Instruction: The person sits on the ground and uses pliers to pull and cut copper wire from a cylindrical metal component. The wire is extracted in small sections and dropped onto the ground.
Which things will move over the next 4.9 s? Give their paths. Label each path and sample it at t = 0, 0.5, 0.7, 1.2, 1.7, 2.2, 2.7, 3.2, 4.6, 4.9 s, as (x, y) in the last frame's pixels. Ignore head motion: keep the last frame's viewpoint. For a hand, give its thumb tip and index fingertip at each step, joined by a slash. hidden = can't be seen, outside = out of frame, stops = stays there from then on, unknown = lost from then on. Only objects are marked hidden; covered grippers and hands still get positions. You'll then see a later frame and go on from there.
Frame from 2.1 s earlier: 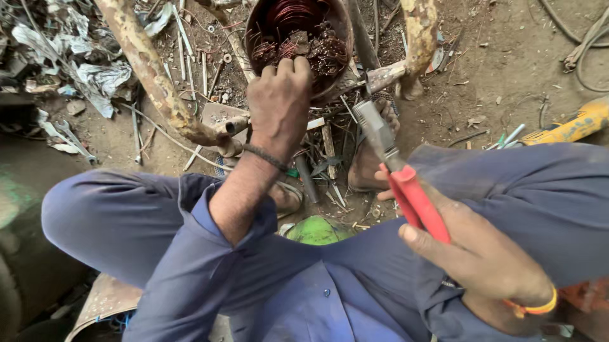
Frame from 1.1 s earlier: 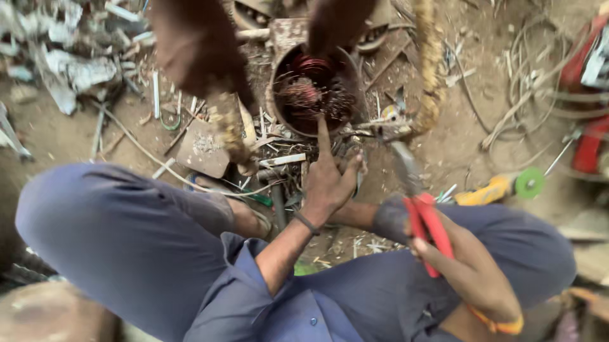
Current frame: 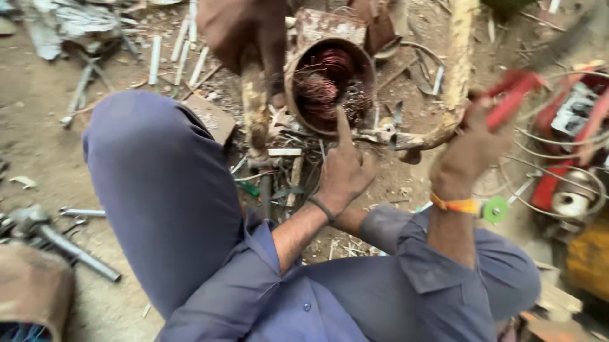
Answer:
red-handled pliers: (523, 82) (468, 190) (368, 206) (346, 192) (352, 179) (347, 149) (351, 154) (341, 131) (347, 143) (348, 141)
left hand: (369, 151)/(337, 104) (317, 91)/(326, 86) unknown
right hand: (490, 91)/(515, 73) (444, 217)/(422, 200) (365, 233)/(353, 215) (341, 221)/(335, 205) (345, 213)/(339, 195) (364, 162)/(349, 158) (360, 126)/(339, 115) (340, 139)/(331, 146) (354, 165)/(343, 161) (352, 161)/(344, 168)

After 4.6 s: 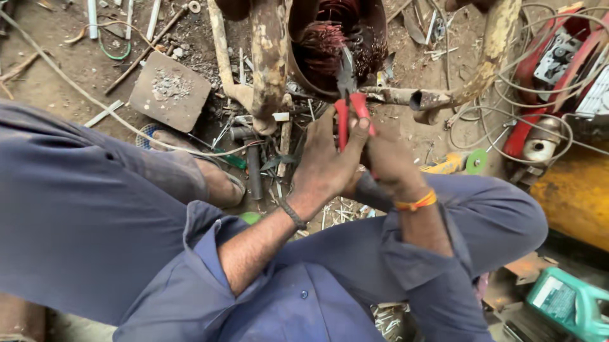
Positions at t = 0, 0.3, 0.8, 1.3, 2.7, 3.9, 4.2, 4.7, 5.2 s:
red-handled pliers: (350, 99) (351, 97) (356, 84) (357, 87) (342, 167) (360, 109) (359, 104) (351, 93) (359, 116)
left hand: (368, 125)/(344, 114) (368, 116)/(348, 121) (359, 103)/(363, 110) (363, 127)/(345, 131) (318, 78)/(307, 65) (352, 136)/(358, 147) (349, 132)/(367, 152) (353, 109)/(367, 126) (402, 136)/(354, 142)
right hand: (357, 124)/(343, 121) (356, 120)/(345, 128) (367, 105)/(355, 110) (352, 114)/(350, 133) (341, 189)/(329, 183) (365, 134)/(381, 150) (368, 119)/(368, 120) (363, 115)/(354, 123) (340, 149)/(327, 146)

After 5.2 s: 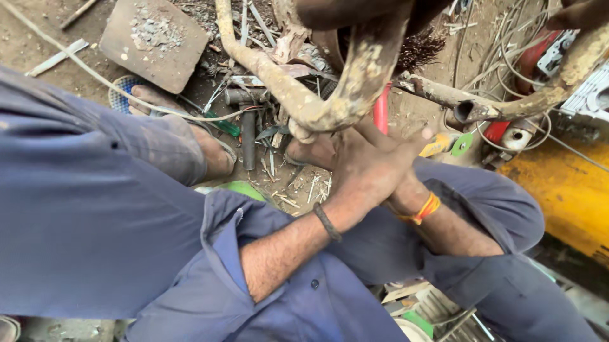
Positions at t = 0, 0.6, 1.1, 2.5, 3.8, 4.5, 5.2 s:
red-handled pliers: (382, 101) (373, 90) (372, 96) (366, 84) (373, 148) (371, 139) (399, 93)
left hand: (428, 133)/(370, 127) (408, 147)/(352, 106) (364, 57)/(343, 67) (344, 107)/(338, 95) (339, 28)/(329, 27) (324, 108)/(337, 51) (405, 133)/(405, 158)
right hand: (357, 136)/(339, 127) (362, 113)/(347, 103) (372, 129)/(362, 103) (355, 99)/(336, 107) (367, 171)/(347, 168) (371, 169)/(361, 168) (434, 121)/(436, 114)

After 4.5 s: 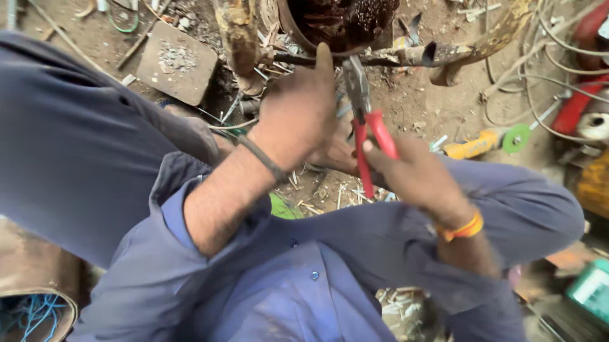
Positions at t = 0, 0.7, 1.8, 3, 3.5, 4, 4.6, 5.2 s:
red-handled pliers: (367, 120) (379, 63) (360, 69) (368, 68) (368, 54) (367, 60) (360, 69) (356, 73)
left hand: (313, 95)/(313, 38) (395, 103)/(403, 132) (369, 102)/(364, 106) (358, 82)/(364, 100) (379, 84)/(402, 102) (388, 99)/(392, 117) (363, 108)/(382, 116) (347, 106)/(367, 110)
right hand: (369, 149)/(363, 153) (409, 76)/(420, 75) (374, 83)/(383, 64) (372, 88)/(377, 108) (398, 67)/(405, 73) (400, 78)/(413, 85) (400, 108)/(408, 133) (368, 112)/(358, 108)

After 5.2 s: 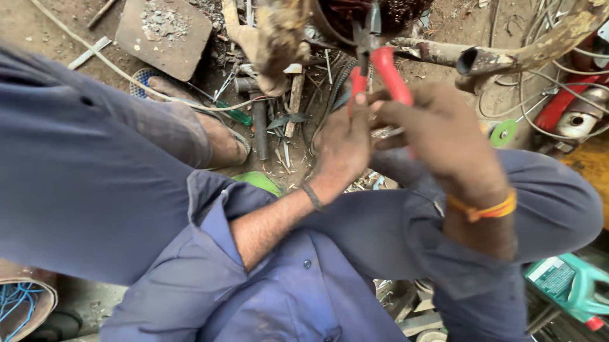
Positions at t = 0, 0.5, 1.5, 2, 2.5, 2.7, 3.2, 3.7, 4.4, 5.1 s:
red-handled pliers: (372, 65) (390, 27) (408, 19) (392, 21) (411, 13) outside outside outside outside outside
left hand: (358, 100)/(375, 103) (380, 52)/(398, 97) (441, 29)/(456, 75) (367, 69)/(378, 68) (499, 135)/outside (526, 114)/outside (501, 94)/outside (503, 77)/outside (483, 52)/outside outside
right hand: (384, 112)/(372, 105) (435, 15)/(423, 36) (461, 47)/outside (492, 74)/(485, 44) outside unknown

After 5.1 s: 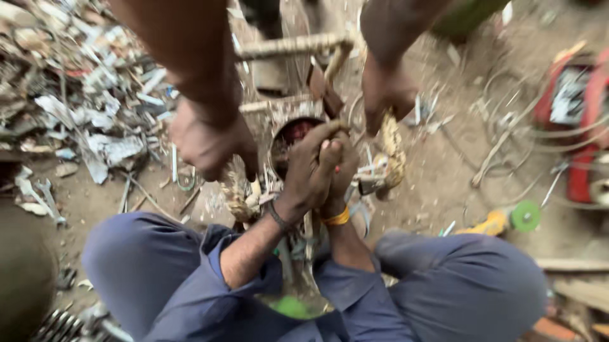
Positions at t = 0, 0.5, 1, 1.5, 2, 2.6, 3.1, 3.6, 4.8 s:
red-handled pliers: (333, 157) (314, 200) (336, 189) (339, 194) (318, 200) (318, 199) (334, 204) (323, 200) (327, 187)
left hand: (342, 141)/(349, 122) (335, 202)/(351, 220) (350, 187)/(368, 201) (311, 242)/(300, 224) (265, 182)/(270, 223) (260, 174)/(272, 215) (264, 179)/(266, 226) (260, 174)/(265, 220) (353, 208)/(358, 220)
right hand: (333, 138)/(323, 145) (346, 236)/(326, 229) (356, 211)/(363, 205) (350, 221)/(358, 227) (313, 219)/(308, 225) (316, 223)/(310, 221) (336, 234)/(342, 218) (325, 224)/(310, 218) (337, 188)/(338, 176)

